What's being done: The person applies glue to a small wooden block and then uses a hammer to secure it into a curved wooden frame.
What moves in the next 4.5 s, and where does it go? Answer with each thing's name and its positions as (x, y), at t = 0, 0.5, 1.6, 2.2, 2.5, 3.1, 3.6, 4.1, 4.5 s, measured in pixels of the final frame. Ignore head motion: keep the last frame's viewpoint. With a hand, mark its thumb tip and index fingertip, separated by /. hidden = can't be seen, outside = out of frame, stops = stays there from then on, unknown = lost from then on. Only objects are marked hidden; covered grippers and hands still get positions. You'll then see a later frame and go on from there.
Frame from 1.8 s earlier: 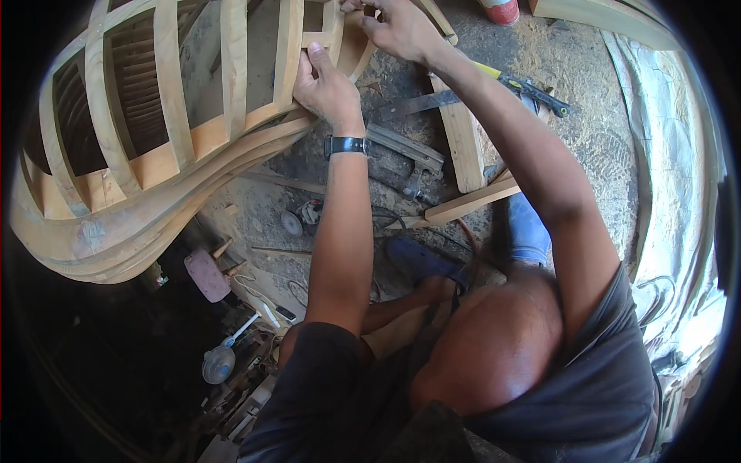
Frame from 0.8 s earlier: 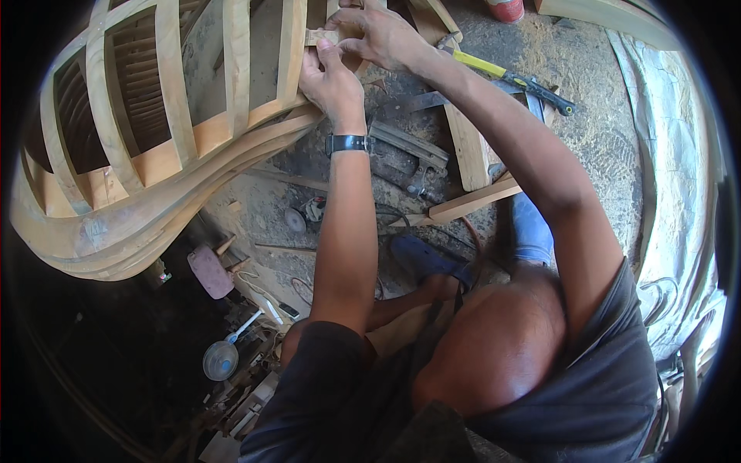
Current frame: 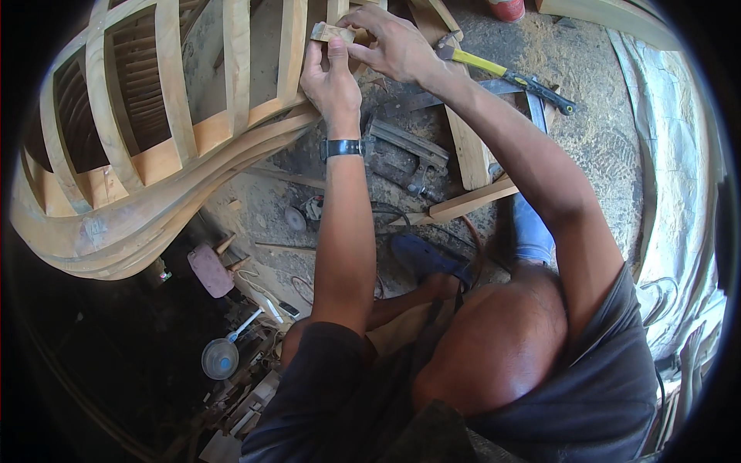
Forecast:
small wooden block: (331, 34) (366, 27) (359, 37) (359, 38) (356, 40) (360, 38) (354, 40) (363, 39) (356, 43)
left hand: (339, 36)/(328, 24) (365, 40)/(332, 25) (352, 38)/(335, 39) (352, 35)/(336, 38) (351, 36)/(335, 40) (350, 36)/(335, 36) (348, 38)/(334, 39) (351, 30)/(335, 40) (351, 32)/(331, 43)
right hand: (345, 46)/(344, 24) (371, 32)/(371, 14) (379, 23)/(368, 17) (373, 46)/(349, 44) (374, 35)/(350, 36) (364, 21)/(353, 29) (351, 40)/(346, 42) (363, 20)/(347, 33) (358, 32)/(349, 36)

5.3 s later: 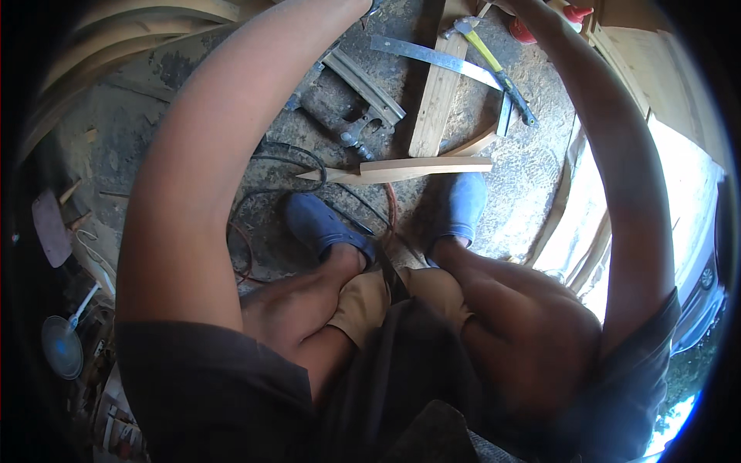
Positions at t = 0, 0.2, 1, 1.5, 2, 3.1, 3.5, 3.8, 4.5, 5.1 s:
small wooden block: hidden hidden hidden outside (425, 15) outside (417, 10) (403, 38) (385, 90) (377, 73)
thick curved wooden slat: (426, 167) (426, 167) (426, 167) (426, 167) (424, 166) (421, 131) (397, 105) (346, 78) (304, 67) (290, 56)
left hand: outside outside (308, 75)/(311, 65) (329, 142)/(331, 128) (367, 172)/(362, 145) (369, 114)/(373, 101) (349, 75)/(353, 64) (247, 34)/(269, 36) (199, 42)/(215, 41) (185, 50)/(199, 50)
right hand: outside outside outside outside (431, 19)/(422, 15) (444, 0)/(433, 1) (424, 13)/(415, 14) (409, 39)/(403, 49) (393, 89)/(395, 84) (378, 100)/(378, 64)

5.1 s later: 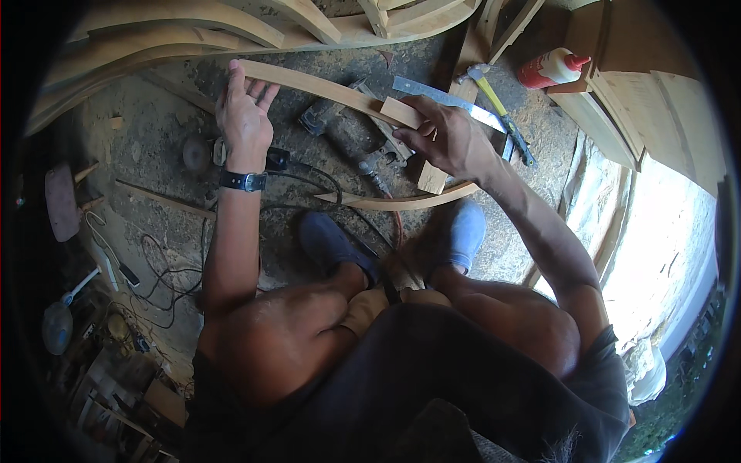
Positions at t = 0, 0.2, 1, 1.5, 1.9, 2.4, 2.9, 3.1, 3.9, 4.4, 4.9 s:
small wooden block: (401, 113) (398, 114) (392, 116) (384, 118) (375, 113) (378, 110) (382, 114) (381, 114) (351, 112) (357, 114) (358, 116)
thick curved wooden slat: (331, 90) (332, 91) (318, 92) (297, 91) (298, 94) (295, 91) (284, 91) (271, 92) (275, 92) (264, 93) (264, 91)
left hand: (234, 64)/(243, 65) (230, 64)/(242, 66) (392, 124)/(363, 97) (393, 127)/(357, 91) (364, 114)/(349, 86) (370, 115)/(344, 83) (380, 119)/(344, 81) (392, 126)/(341, 83) (340, 112)/(321, 83) (365, 121)/(325, 87) (357, 118)/(321, 86)
right hand: (400, 137)/(402, 105) (398, 134)/(400, 106) (397, 139)/(394, 102) (392, 143)/(387, 99) (387, 141)/(390, 94) (387, 137)/(389, 98) (387, 135)/(393, 99) (386, 134)/(393, 98) (362, 141)/(367, 97) (371, 139)/(374, 106) (367, 143)/(373, 103)

